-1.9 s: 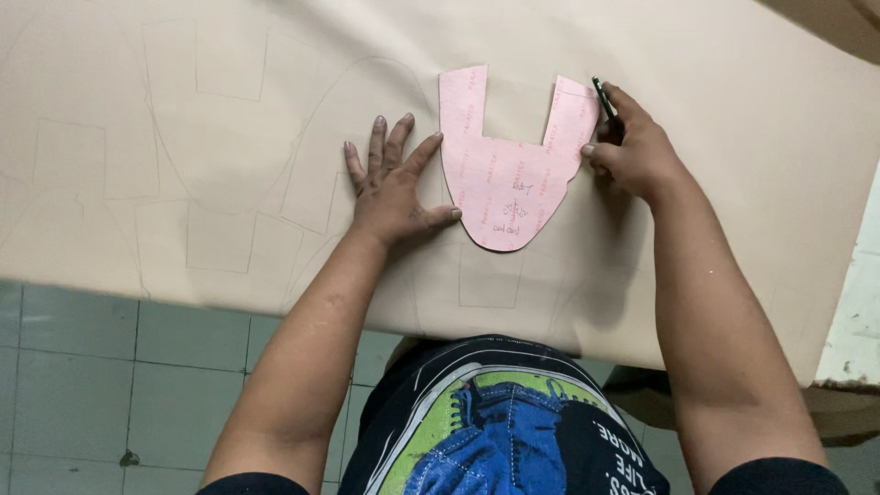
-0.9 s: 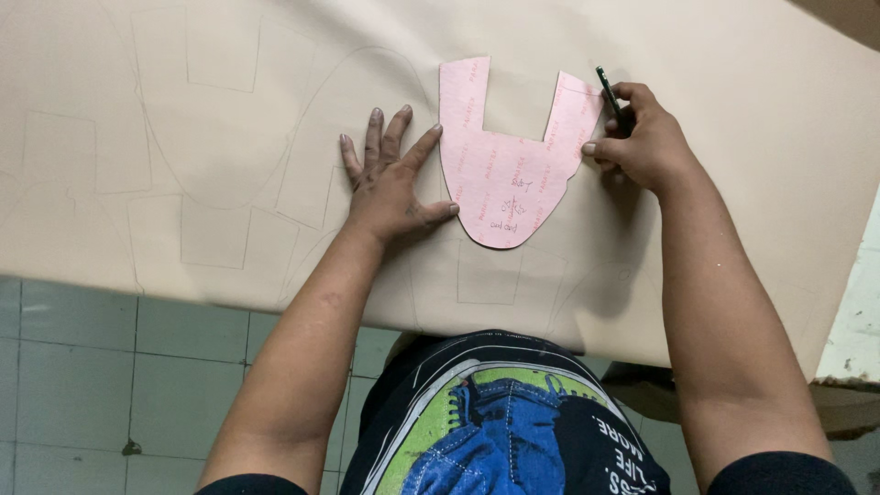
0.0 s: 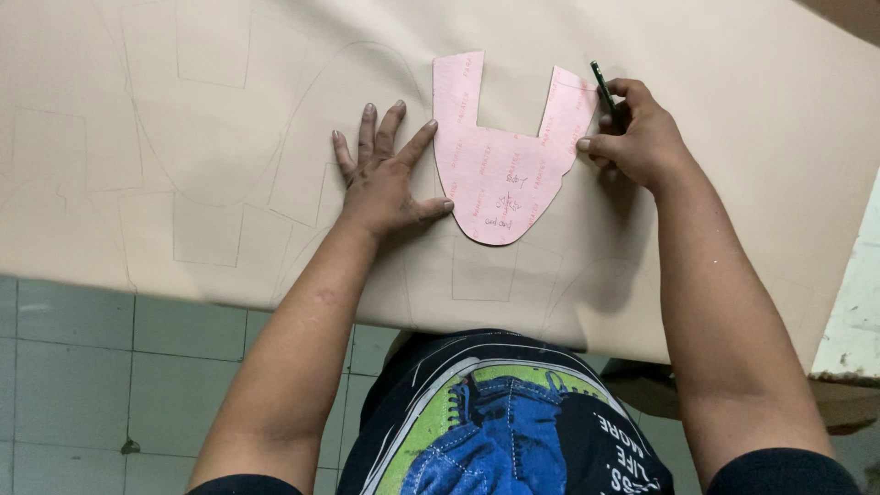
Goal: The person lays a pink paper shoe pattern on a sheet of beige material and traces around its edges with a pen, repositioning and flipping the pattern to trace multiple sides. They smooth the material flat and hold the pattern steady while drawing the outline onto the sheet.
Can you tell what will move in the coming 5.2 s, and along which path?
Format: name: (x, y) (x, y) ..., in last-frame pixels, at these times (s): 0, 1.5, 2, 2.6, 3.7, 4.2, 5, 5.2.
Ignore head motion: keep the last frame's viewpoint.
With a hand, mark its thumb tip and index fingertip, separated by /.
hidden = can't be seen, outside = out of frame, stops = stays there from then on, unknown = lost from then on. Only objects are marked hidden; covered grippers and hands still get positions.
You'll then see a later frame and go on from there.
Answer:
pink paper shoe pattern: (505, 165) (514, 174) (517, 170) (513, 174) (523, 168) (523, 166) (480, 156) (503, 163)
dark green pen: (604, 89) (449, 11) (521, 11) (559, 108) (659, 70) (575, 231) (515, 156) (564, 183)
left hand: (452, 216)/(434, 129) (473, 125)/(450, 86) (465, 177)/(470, 118) (470, 184)/(471, 135) (478, 180)/(534, 127) (476, 169)/(520, 125) (442, 129)/(463, 120) (449, 155)/(429, 131)
right hand: (583, 148)/(609, 92) (431, 34)/(437, 34) (496, 24)/(504, 27) (539, 121)/(543, 122) (632, 74)/(632, 75) (555, 220)/(561, 215) (487, 153)/(490, 150) (560, 207)/(553, 194)

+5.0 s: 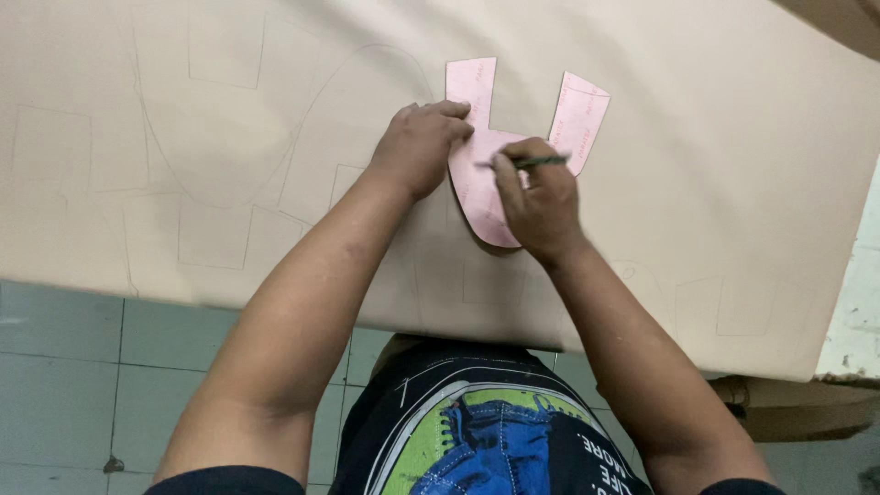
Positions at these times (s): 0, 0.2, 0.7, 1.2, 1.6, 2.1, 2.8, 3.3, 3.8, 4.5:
pink paper shoe pattern: (488, 162) (511, 170) (644, 161) (663, 169) stops
dark green pen: (528, 162) (572, 190) (760, 202) (733, 226) (730, 220) (729, 214) (736, 211) (731, 211) stops
left hand: (451, 135)/(472, 126) (457, 161)/(437, 137) (586, 184)/(606, 185) (560, 250)/(569, 216) (562, 242)/(564, 224) (562, 244)/(567, 225) stops
right hand: (499, 158)/(503, 155) (569, 214)/(560, 201) (746, 215)/(697, 217) (694, 245)/(716, 236) (698, 245)/(709, 234) (703, 243)/(712, 237) stops

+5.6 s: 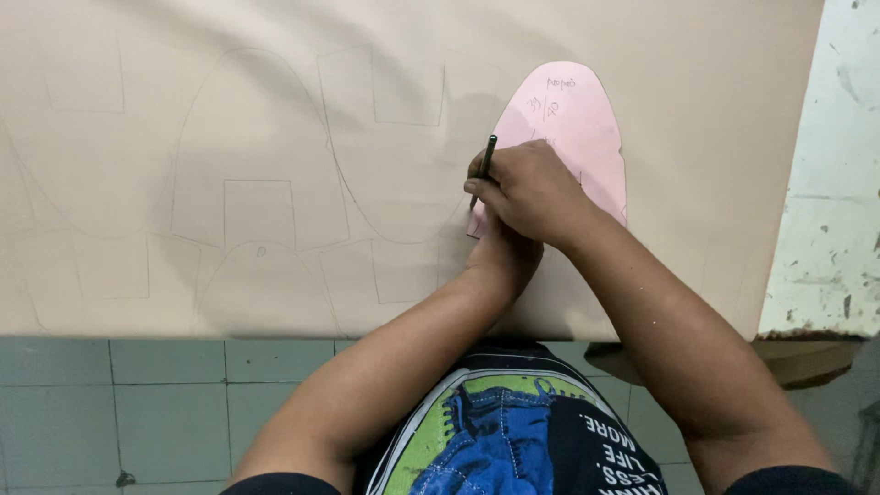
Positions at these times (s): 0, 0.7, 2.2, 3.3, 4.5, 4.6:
pink paper shoe pattern: (567, 127) (565, 136) (573, 143) (565, 145) stops
dark green pen: (484, 169) (661, 90) (625, 278) (563, 275) (506, 237) (556, 224)
left hand: (516, 244)/(523, 216) (505, 194)/(559, 148) (499, 237)/(579, 155) (498, 209)/(525, 153) (502, 157)/(517, 153) (509, 151)/(527, 140)
right hand: (469, 182)/(473, 179) (638, 92)/(637, 91) (601, 268)/(608, 266) (541, 272)/(544, 263) (492, 216)/(496, 207) (536, 215)/(534, 207)

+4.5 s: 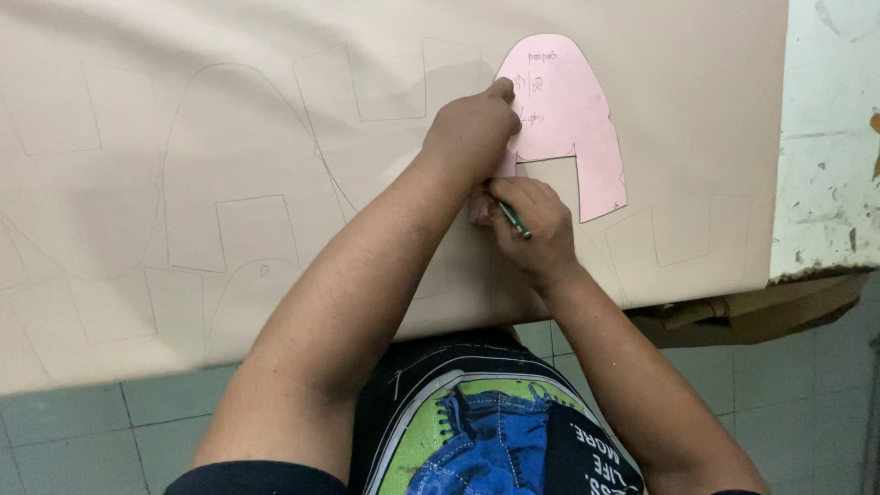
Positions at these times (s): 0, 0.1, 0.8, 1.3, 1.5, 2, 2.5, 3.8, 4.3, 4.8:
pink paper shoe pattern: (553, 115) (552, 118) (542, 117) (406, 232) (342, 266) (297, 370) (316, 387) (170, 488) outside outside
dark green pen: (510, 216) (559, 195) (611, 182) (504, 209) (617, 80) (608, 46) (505, 161) (285, 68) (238, 118) (170, 246)
left hand: (492, 137)/(507, 131) (499, 130)/(515, 116) (335, 315)/(334, 293) (392, 296)/(391, 280) (339, 332)/(344, 320) (316, 420)/(319, 397) (339, 431)/(343, 405) outside outside outside
right hand: (493, 197)/(496, 187) (538, 189)/(535, 182) (576, 211)/(643, 167) (507, 251)/(503, 230) (601, 62)/(563, 89) (577, 34)/(560, 34) (470, 179)/(456, 179) (246, 62)/(240, 55) (189, 121)/(183, 109) (131, 257)/(135, 247)

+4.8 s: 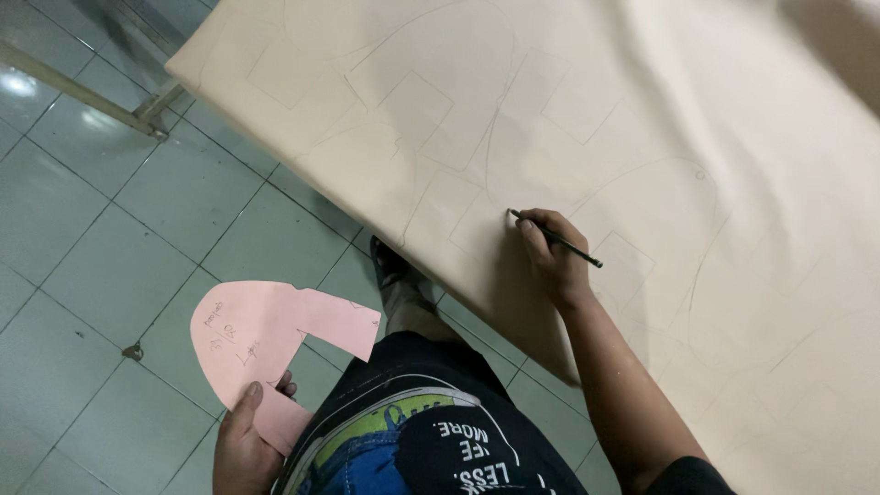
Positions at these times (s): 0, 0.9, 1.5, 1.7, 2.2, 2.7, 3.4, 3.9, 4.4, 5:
pink paper shoe pattern: (264, 337) (193, 171) (205, 117) (186, 104) (154, 77) (330, 116) (490, 392) outside outside outside
dark green pen: (555, 238) (524, 47) (464, 62) (356, 71) (351, 73) (376, 181) (478, 482) outside outside outside
left hand: (250, 388)/(274, 372) (169, 206)/(189, 202) (169, 149)/(194, 152) (147, 134)/(174, 137) (108, 108)/(141, 112) (278, 92)/(301, 94) (528, 235)/(559, 213) (521, 221)/(544, 193) (519, 224)/(541, 191) (471, 218)/(454, 190)
right hand: (526, 223)/(526, 217) (505, 29)/(502, 26) (430, 43)/(430, 39) (330, 61)/(330, 54) (326, 60)/(328, 57) (349, 179)/(359, 177) (456, 462)/(461, 451) outside outside outside

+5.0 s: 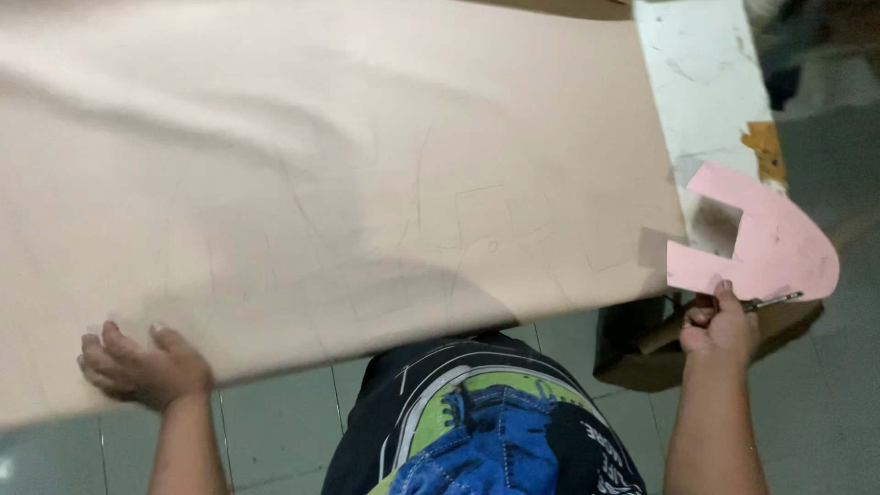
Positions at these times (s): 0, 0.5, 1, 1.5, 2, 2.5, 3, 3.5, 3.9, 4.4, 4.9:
pink paper shoe pattern: (767, 237) (712, 251) (751, 256) (738, 277) (760, 272) (378, 266) (33, 264) outside outside outside outside
dark green pen: (767, 301) (706, 261) (743, 269) (717, 298) (614, 253) (499, 203) (174, 191) outside outside outside outside
large beige material sheet: (344, 179) (314, 199) (303, 190) (318, 191) (207, 82) stops
left hand: (155, 330)/(109, 329) (310, 352)/(308, 344) (270, 349)/(286, 354) (274, 389)/(286, 382) (317, 417)/(328, 415) (319, 447)/(329, 445) outside outside outside outside outside
right hand: (723, 287)/(727, 286) (669, 267)/(662, 263) (701, 283)/(696, 281) (683, 308)/(677, 304) (704, 286)/(703, 282) (469, 240)/(471, 214) (169, 236)/(185, 220) outside outside outside outside

